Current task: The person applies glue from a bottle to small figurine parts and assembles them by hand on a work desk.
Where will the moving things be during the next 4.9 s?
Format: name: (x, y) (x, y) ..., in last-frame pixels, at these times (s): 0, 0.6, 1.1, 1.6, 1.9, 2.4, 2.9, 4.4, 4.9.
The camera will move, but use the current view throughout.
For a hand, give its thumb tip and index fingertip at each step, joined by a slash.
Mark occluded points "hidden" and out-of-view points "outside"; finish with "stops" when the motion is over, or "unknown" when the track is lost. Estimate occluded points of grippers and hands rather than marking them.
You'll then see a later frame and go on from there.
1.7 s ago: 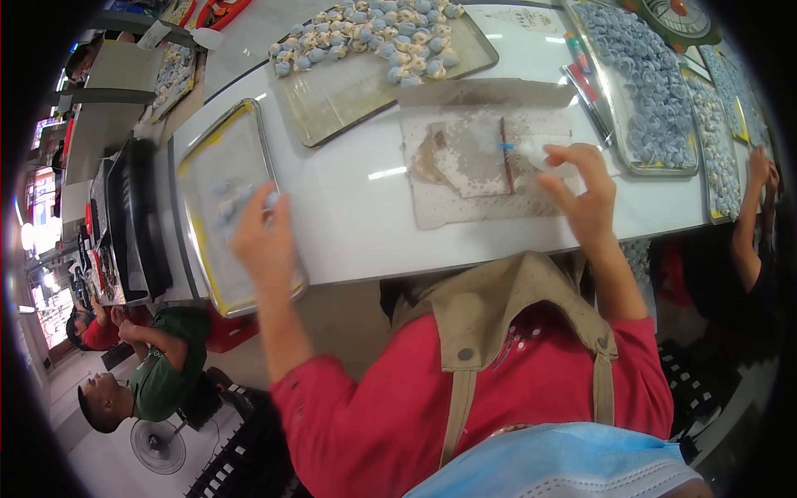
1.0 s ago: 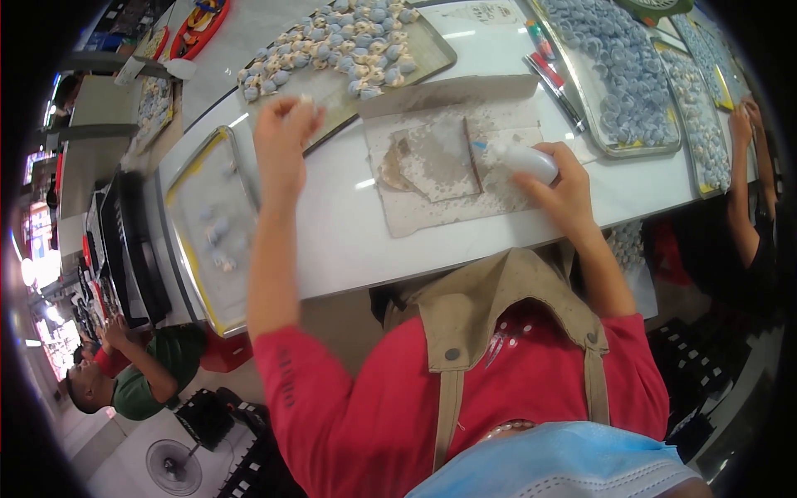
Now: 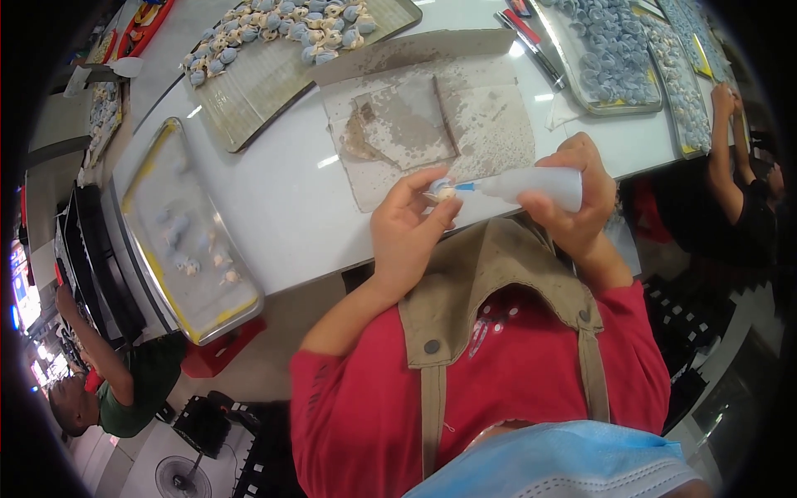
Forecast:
white glue bottle with blue nozzle: (533, 187) (537, 188) (546, 178) (493, 98) stops
cream and blue figurine head: (443, 192) (441, 193) (443, 190) (446, 192) (452, 180) (463, 182) (463, 183) (484, 210) (481, 206)
small blue figurine hair piece: hidden hidden hidden hidden (584, 79) (552, 130) (470, 186) (487, 214) (483, 210)
left hand: (454, 204)/(443, 170) (450, 203)/(441, 173) (446, 196)/(440, 169) (439, 203)/(447, 169) (453, 188)/(450, 160) (468, 191)/(459, 161) (467, 200)/(455, 156) (479, 224)/(491, 199) (474, 218)/(486, 193)
right hand: (514, 194)/(546, 168) (516, 192)/(546, 170) (526, 176)/(550, 157) (543, 91)/(541, 85) (591, 78)/(586, 64) (558, 137)/(551, 113) (482, 196)/(484, 173) (492, 233)/(473, 184) (488, 230)/(471, 182)

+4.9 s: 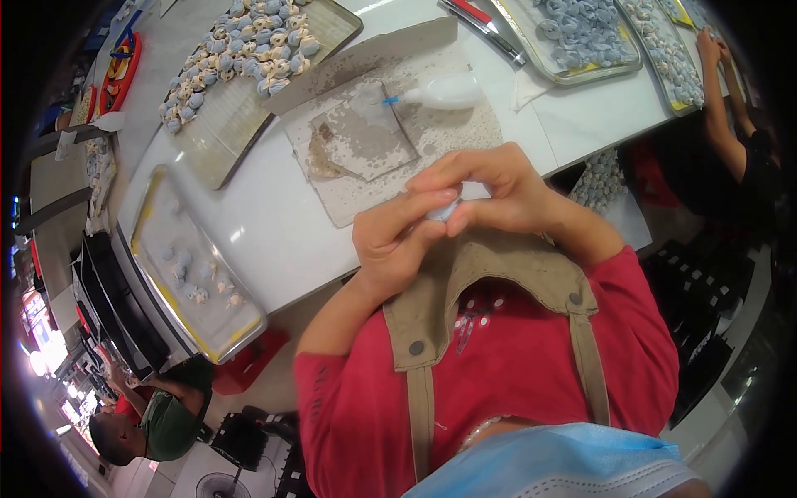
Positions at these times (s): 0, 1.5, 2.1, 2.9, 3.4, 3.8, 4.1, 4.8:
white glue bottle with blue nozzle: (446, 92) (446, 92) (446, 92) (489, 142) (495, 187) (483, 189) (500, 180) (471, 111)
cream and blue figurine head: hidden hidden (237, 98) (411, 198) (412, 203) (408, 203) stops
left hand: (439, 221)/(445, 195) (191, 235)/(182, 232) (246, 103)/(245, 85) (411, 200)/(410, 178) (422, 214)/(407, 184) (420, 215)/(406, 186) (416, 210)/(403, 183) (403, 208)/(402, 185)
right hand: (450, 232)/(427, 186) (462, 140)/(461, 126) (453, 102)/(467, 65) (489, 148)/(497, 119) (479, 194)/(501, 163) (467, 197)/(491, 167) (481, 187)/(504, 161) (466, 110)/(480, 95)

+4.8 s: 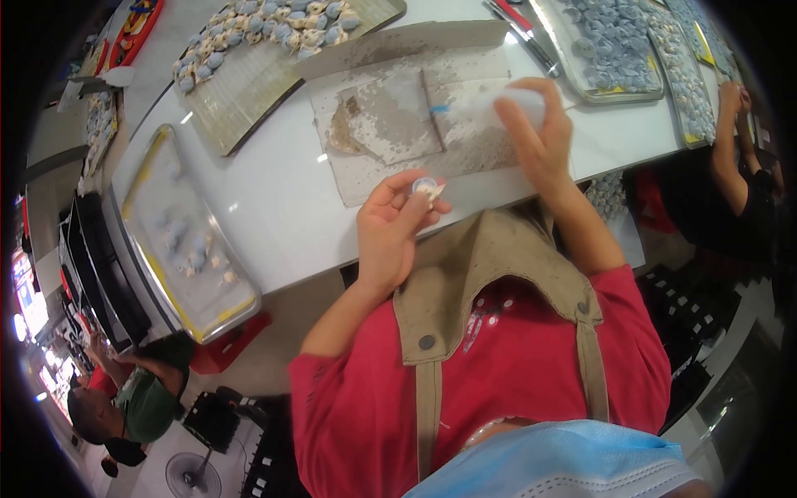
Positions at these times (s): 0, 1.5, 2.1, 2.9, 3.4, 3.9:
white glue bottle with blue nozzle: (501, 112) (454, 120) stops
cream and blue figurine head: (425, 190) (440, 170) (440, 185) (458, 187) (472, 209) (273, 194)
small blue figurine hair piece: hidden (502, 135) (445, 186) (462, 185) (473, 213) (275, 191)
left hand: (422, 199)/(422, 176) (448, 193)/(438, 152) (449, 202)/(440, 162) (465, 204)/(461, 164) (475, 224)/(479, 192) (291, 194)/(274, 175)
right hand: (497, 110)/(511, 97) (504, 146)/(503, 118) (468, 200)/(467, 183) (483, 185)/(478, 155) (483, 229)/(455, 186) (474, 161)/(465, 130)

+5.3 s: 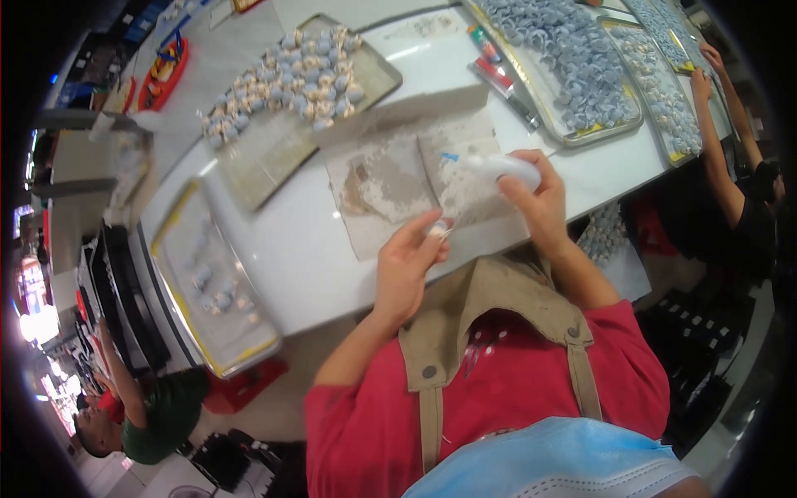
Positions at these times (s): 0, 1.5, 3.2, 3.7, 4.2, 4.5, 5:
white glue bottle with blue nozzle: (504, 171) hidden (461, 192) stops
cream and blue figurine head: (438, 230) (442, 243) (447, 235) (450, 230) (448, 237) (452, 241) (463, 251)
small blue figurine hair piece: hidden hidden (553, 110) (471, 236) (452, 236) (454, 239) (465, 249)
left hand: (429, 235)/(429, 215) (444, 250)/(438, 227) (446, 242)/(444, 218) (461, 251)/(447, 208) (455, 249)/(448, 217) (455, 249)/(454, 223) (465, 264)/(465, 231)

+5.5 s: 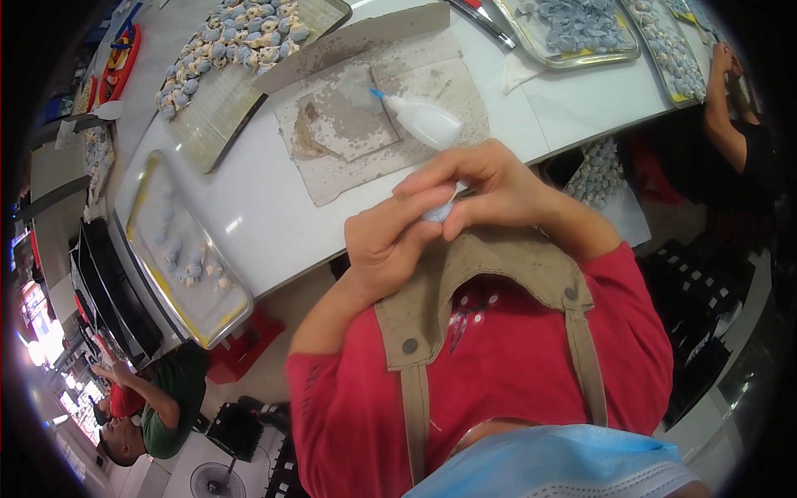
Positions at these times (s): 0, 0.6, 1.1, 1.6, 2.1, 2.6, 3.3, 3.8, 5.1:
white glue bottle with blue nozzle: (425, 121) (425, 121) (425, 121) (425, 121) (429, 126) (494, 192) (459, 218) (476, 203) (469, 173)
cream and blue figurine head: (436, 209) (401, 214) hidden hidden hidden hidden hidden hidden hidden
small blue figurine hair piece: (437, 213) (406, 211) hidden hidden hidden hidden hidden hidden hidden
cream and blue figurine head: hidden hidden hidden hidden (326, 187) (408, 205) (404, 210) (404, 204) (401, 201)
left hand: (436, 222)/(442, 190) (382, 231)/(377, 202) (169, 171)/(162, 166) (234, 45)/(240, 26) (323, 188)/(325, 160) (420, 218)/(405, 186) (415, 221)/(400, 189) (409, 215)/(401, 186) (408, 210)/(400, 181)
right hand: (446, 235)/(412, 188) (414, 210)/(392, 181) (465, 99)/(480, 72) (471, 109)/(484, 83) (435, 143)/(444, 111) (497, 190)/(513, 159) (460, 212)/(486, 189) (475, 199)/(498, 178) (472, 172)/(489, 155)

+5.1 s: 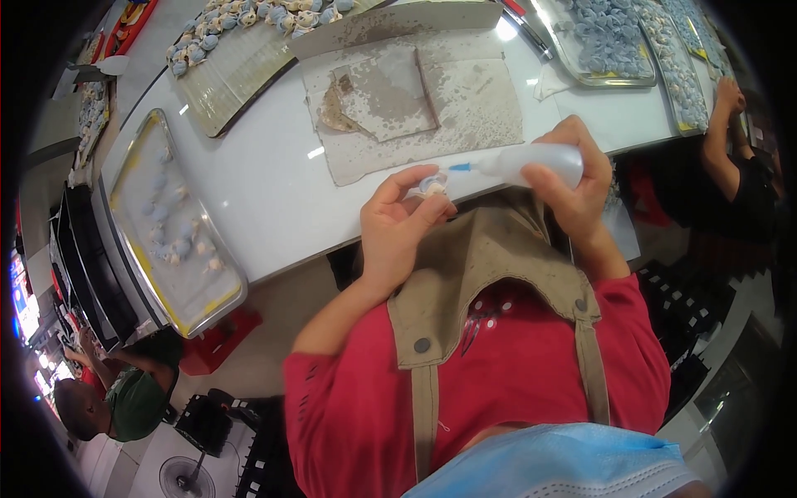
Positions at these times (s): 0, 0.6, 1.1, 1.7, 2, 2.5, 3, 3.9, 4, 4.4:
white glue bottle with blue nozzle: (533, 164) (482, 92) stops
cream and blue figurine head: (433, 188) (432, 184) (452, 173) (449, 177) (442, 182) (447, 190) (471, 198) (465, 214) (467, 212) (475, 216)
small blue figurine hair piece: hidden hidden (565, 53) (461, 177) (446, 181) (450, 187) (471, 202) (465, 217) (467, 215) (474, 220)
left hand: (442, 198)/(433, 168) (425, 186)/(432, 165) (456, 184)/(449, 152) (444, 181)/(447, 152) (448, 197)/(439, 157) (454, 202)/(447, 166) (471, 215)/(469, 171) (466, 231)/(466, 198) (468, 232)/(468, 197) (474, 235)/(478, 197)
right hand: (519, 167)/(536, 153) (562, 37)/(561, 27) (557, 64)/(553, 42) (466, 186)/(467, 164) (468, 193)/(468, 180) (472, 200)/(479, 191) (487, 206)/(484, 149) (467, 222)/(444, 186) (468, 223)/(447, 184) (477, 232)/(450, 186)

